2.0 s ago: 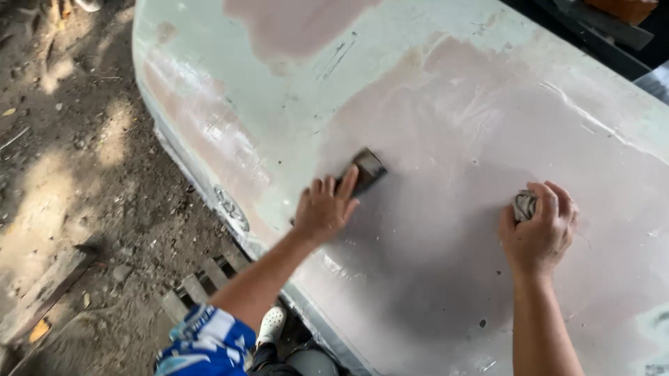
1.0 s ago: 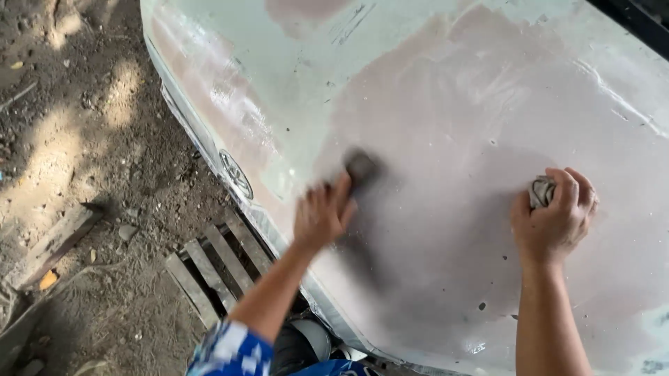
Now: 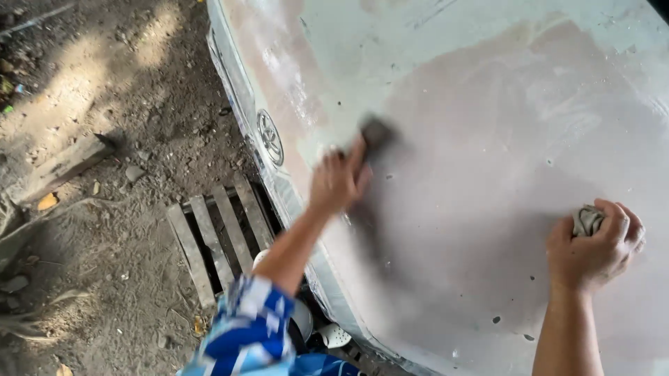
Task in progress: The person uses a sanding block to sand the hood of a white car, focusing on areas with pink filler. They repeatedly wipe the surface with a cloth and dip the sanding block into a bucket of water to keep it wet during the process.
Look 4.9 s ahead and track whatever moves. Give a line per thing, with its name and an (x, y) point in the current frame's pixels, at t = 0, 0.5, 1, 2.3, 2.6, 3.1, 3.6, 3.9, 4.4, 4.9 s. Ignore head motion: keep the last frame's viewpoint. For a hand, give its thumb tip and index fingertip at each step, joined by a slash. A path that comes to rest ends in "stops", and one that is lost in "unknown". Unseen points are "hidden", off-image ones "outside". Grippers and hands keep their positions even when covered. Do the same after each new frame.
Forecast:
dark sanding block wrapped in sandpaper: (366, 146) (325, 153) (328, 167) (310, 119) (354, 171) (363, 192) (359, 191) (311, 115) (288, 120) (287, 115)
crumpled gray cloth: (589, 220) (599, 219) (623, 217) (627, 208) (633, 216) (637, 223) (626, 211) (604, 211) (359, 178) (353, 170)
left hand: (367, 170)/(357, 138) (331, 175)/(313, 150) (338, 185)/(310, 174) (318, 147)/(285, 134) (353, 196)/(323, 173) (358, 211)/(325, 190) (357, 212)/(325, 192) (328, 150)/(296, 139) (306, 155)/(275, 147) (305, 151)/(277, 145)
right hand: (582, 233)/(592, 215) (594, 237)/(601, 218) (609, 223)/(624, 202) (619, 225)/(628, 203) (620, 225)/(634, 203) (622, 229)/(638, 208) (618, 228)/(630, 204) (604, 221)/(604, 203) (365, 186)/(349, 172) (356, 179)/(340, 158)

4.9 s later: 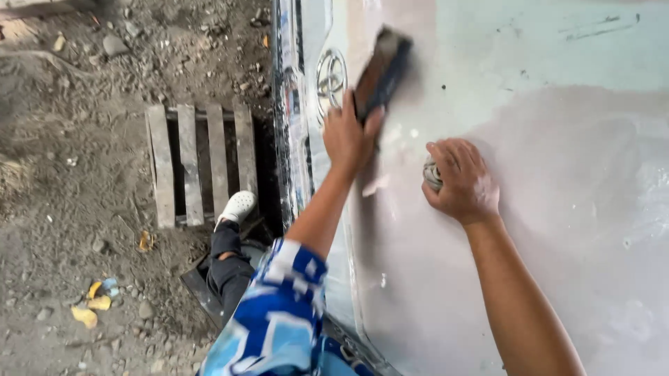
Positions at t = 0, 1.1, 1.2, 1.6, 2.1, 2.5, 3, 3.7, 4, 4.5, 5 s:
dark sanding block wrapped in sandpaper: (380, 75) (399, 187) (389, 164) (384, 178) (390, 163) (392, 178) (389, 168) (377, 95) (388, 137) (392, 92) (380, 80)
left hand: (380, 124)/(351, 103) (390, 217)/(361, 182) (384, 194)/(354, 163) (378, 201)/(348, 172) (381, 190)/(355, 157) (380, 205)/(355, 172) (379, 196)/(356, 164) (374, 142)/(346, 117) (382, 170)/(355, 140) (386, 138)/(357, 111) (381, 126)/(352, 103)
right hand: (429, 182)/(429, 154) (432, 184)/(441, 143) stops

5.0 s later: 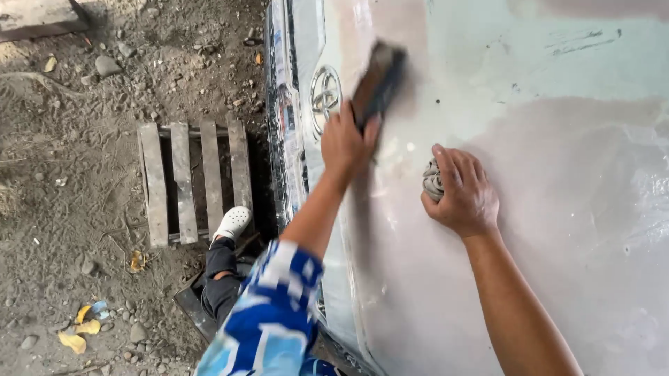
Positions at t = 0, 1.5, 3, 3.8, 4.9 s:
dark sanding block wrapped in sandpaper: (376, 85) (371, 93) (391, 146) (393, 167) (363, 79)
crumpled gray cloth: (434, 181) (435, 178) (435, 177) (438, 172) (433, 165)
left hand: (378, 130)/(349, 108) (371, 143)/(342, 120) (378, 177)/(352, 145) (380, 193)/(356, 171) (366, 126)/(337, 115)
right hand: (431, 185)/(436, 145) (432, 184)/(435, 147) (432, 180)/(439, 146) (430, 177)/(452, 134) (431, 174)/(441, 134)

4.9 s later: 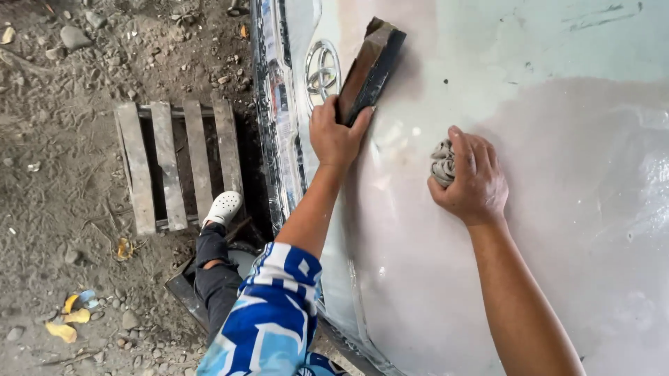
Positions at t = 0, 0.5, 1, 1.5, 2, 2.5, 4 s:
dark sanding block wrapped in sandpaper: (369, 71) (374, 63) (379, 66) (378, 64) (374, 78) (377, 122) (391, 171)
left hand: (372, 120)/(342, 109) (380, 111)/(348, 105) (384, 122)/(352, 112) (382, 117)/(351, 110) (377, 128)/(346, 121) (375, 160)/(348, 151) (380, 192)/(354, 177)

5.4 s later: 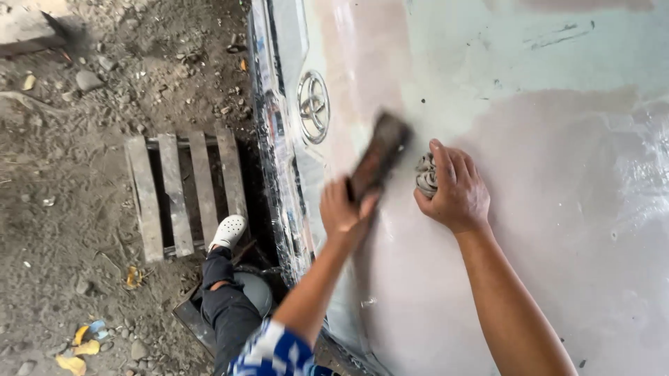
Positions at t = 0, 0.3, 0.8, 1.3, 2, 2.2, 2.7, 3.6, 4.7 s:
dark sanding block wrapped in sandpaper: (378, 157) (341, 87) (348, 80) (363, 91) (392, 167) (344, 71) (350, 97) (346, 91) (382, 135)
crumpled gray cloth: (428, 175) (421, 172) (424, 167) (428, 162) (439, 163) (437, 158) (443, 150) (436, 157) (437, 160)
left hand: (373, 185)/(346, 170) (348, 128)/(320, 122) (355, 134)/(327, 127) (360, 146)/(336, 130) (381, 193)/(352, 176) (359, 117)/(333, 120) (357, 143)/(333, 141) (354, 130)/(330, 127) (373, 162)/(348, 152)
right hand: (421, 182)/(435, 137) (418, 181)/(429, 138) (419, 177)/(431, 134) (422, 176)/(434, 132) (432, 168)/(453, 135) (434, 164)/(455, 130) (436, 159)/(459, 124) (434, 167)/(450, 128) (432, 164)/(448, 125)

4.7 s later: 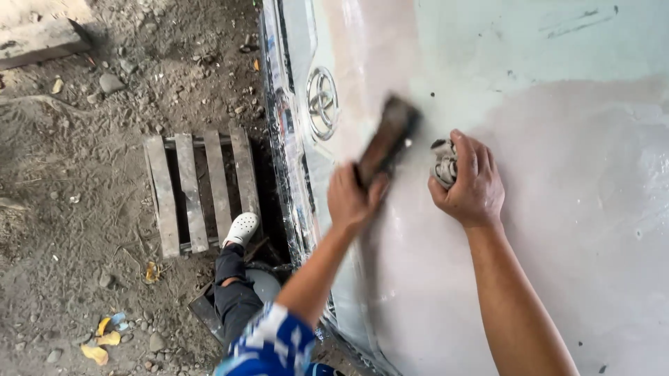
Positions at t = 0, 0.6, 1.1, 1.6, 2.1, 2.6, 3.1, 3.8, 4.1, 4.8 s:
dark sanding block wrapped in sandpaper: (387, 141) (384, 170) (379, 155) (376, 137) (378, 124) (369, 100) (363, 85) (383, 176) (351, 96) (398, 173)
crumpled gray cloth: (445, 164) (442, 165) (440, 164) (444, 160) (438, 160) (439, 162) (438, 153) (442, 151) (437, 153) (440, 161)
left hand: (379, 169)/(353, 160) (378, 192)/(351, 179) (372, 183)/(346, 171) (373, 179)/(346, 163) (372, 166)/(347, 153) (369, 145)/(343, 135) (370, 129)/(343, 126) (381, 201)/(351, 188) (361, 140)/(337, 141) (384, 193)/(357, 176)

